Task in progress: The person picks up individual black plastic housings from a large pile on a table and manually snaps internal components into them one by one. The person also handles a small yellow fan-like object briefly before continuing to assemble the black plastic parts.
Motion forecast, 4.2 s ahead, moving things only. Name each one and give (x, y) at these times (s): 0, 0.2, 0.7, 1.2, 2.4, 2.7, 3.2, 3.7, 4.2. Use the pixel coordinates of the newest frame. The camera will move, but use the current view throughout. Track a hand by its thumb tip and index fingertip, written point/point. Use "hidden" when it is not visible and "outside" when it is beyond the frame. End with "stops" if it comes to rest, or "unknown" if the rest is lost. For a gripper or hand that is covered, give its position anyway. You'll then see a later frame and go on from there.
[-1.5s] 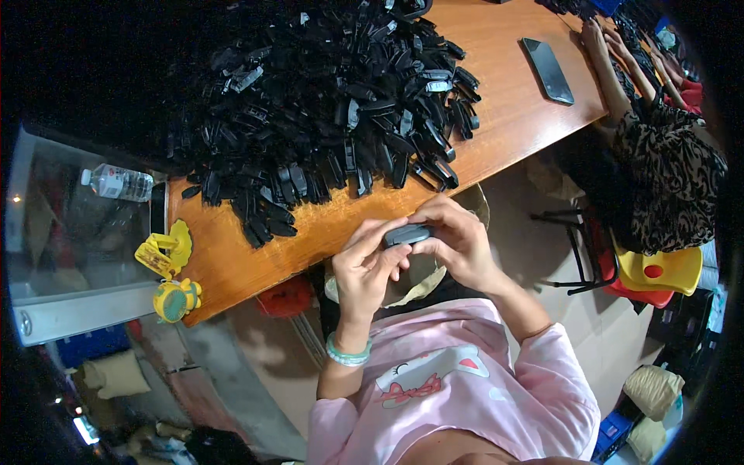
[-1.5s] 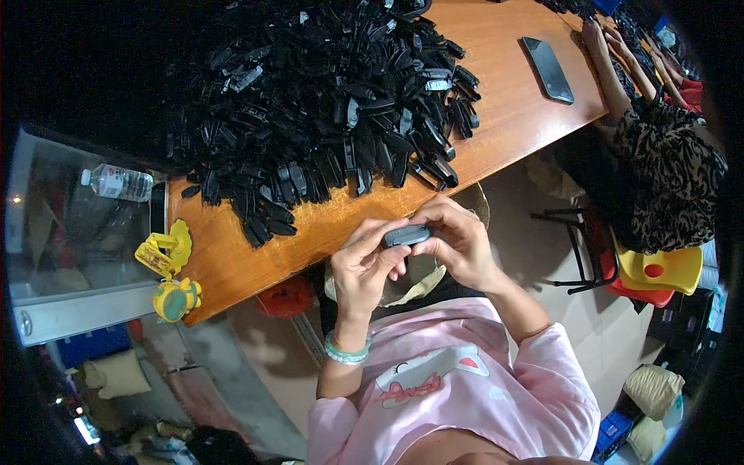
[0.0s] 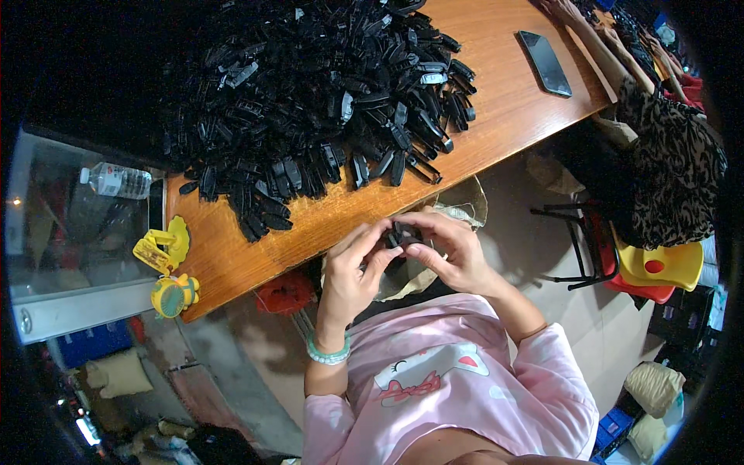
black plastic housing: (393, 237) (392, 241) (391, 239) hidden (396, 261) hidden hidden hidden hidden
beige woven sack: (418, 270) (418, 270) (418, 270) (418, 270) (448, 225) (426, 250) (416, 251) stops
black plastic housing: (398, 169) (398, 169) (398, 169) (398, 169) (398, 169) (398, 169) (398, 169) (397, 164) (402, 236)
black plastic insert frame: (424, 171) (424, 171) (424, 171) (424, 171) (424, 171) (424, 171) (424, 171) (424, 177) (418, 217)
left hand: (391, 245)/(385, 220) (392, 247)/(385, 225) (387, 244)/(385, 235) (410, 212)/(406, 219) (397, 256)/(395, 243) (376, 236)/(371, 224) (394, 249)/(389, 223) (399, 174)/(390, 168) (393, 228)/(396, 206)
right hand: (410, 245)/(400, 212) (410, 252)/(398, 218) (415, 260)/(407, 222) (416, 258)/(433, 212) (439, 254)/(437, 239) (431, 311)/(423, 300) (437, 291)/(427, 279) (435, 184)/(438, 177) (432, 225)/(419, 201)

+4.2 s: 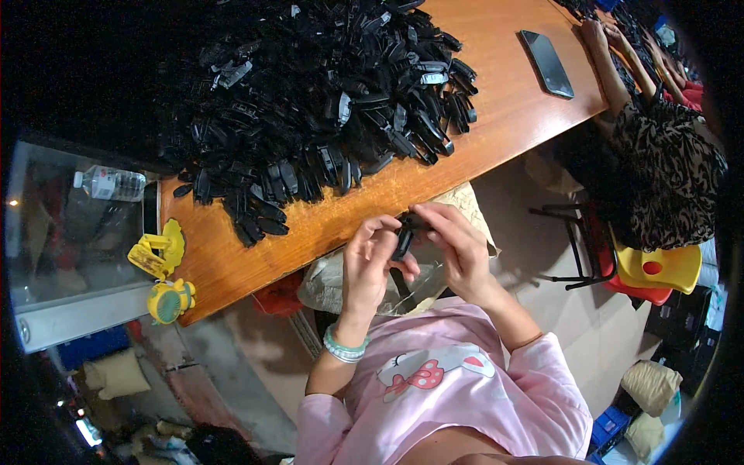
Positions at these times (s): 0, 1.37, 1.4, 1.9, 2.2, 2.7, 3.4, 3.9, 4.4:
black plastic housing: (402, 242) (407, 252) (407, 252) (412, 235) (421, 230) hidden hidden hidden hidden
black plastic insert frame: (418, 222) (424, 250) (424, 250) (425, 237) hidden hidden hidden hidden hidden
black plastic housing: hidden hidden hidden hidden hidden (389, 143) (399, 193) (400, 214) (400, 219)
black plastic insert frame: hidden hidden hidden (425, 152) (425, 152) (425, 152) (441, 185) (417, 213) (413, 220)
left hand: (393, 232)/(396, 210) (409, 262)/(403, 241) (409, 262)/(403, 240) (419, 242)/(410, 223) (412, 236)/(411, 213) (395, 158)/(398, 140) (398, 202)/(389, 173) (405, 221)/(391, 206) (408, 226)/(396, 215)
right hand: (432, 230)/(419, 205) (436, 261)/(422, 233) (437, 261)/(422, 231) (432, 260)/(419, 222) (420, 247)/(422, 211) (419, 212)/(418, 187) (440, 194)/(425, 171) (418, 229)/(416, 196) (416, 236)/(405, 203)

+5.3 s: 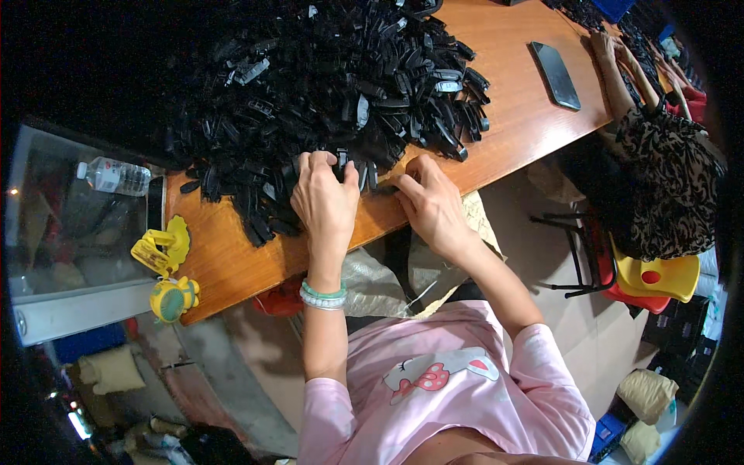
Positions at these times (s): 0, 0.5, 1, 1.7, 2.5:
black plastic housing: (339, 170) (361, 206) (392, 233) (406, 249) hidden
black plastic insert frame: (387, 186) (427, 203) (408, 230) hidden hidden
black plastic housing: hidden hidden (341, 176) (341, 176) (332, 189)
black plastic insert frame: hidden (373, 178) (373, 178) (373, 178) (376, 199)
left hand: (349, 158)/(330, 157) (378, 211)/(356, 175) (396, 239)/(385, 221) (398, 256)/(403, 233) (321, 184)/(322, 176)
right hand: (405, 187)/(397, 172) (421, 206)/(421, 169) (421, 242)/(406, 208) (421, 252)/(420, 235) (391, 199)/(387, 188)

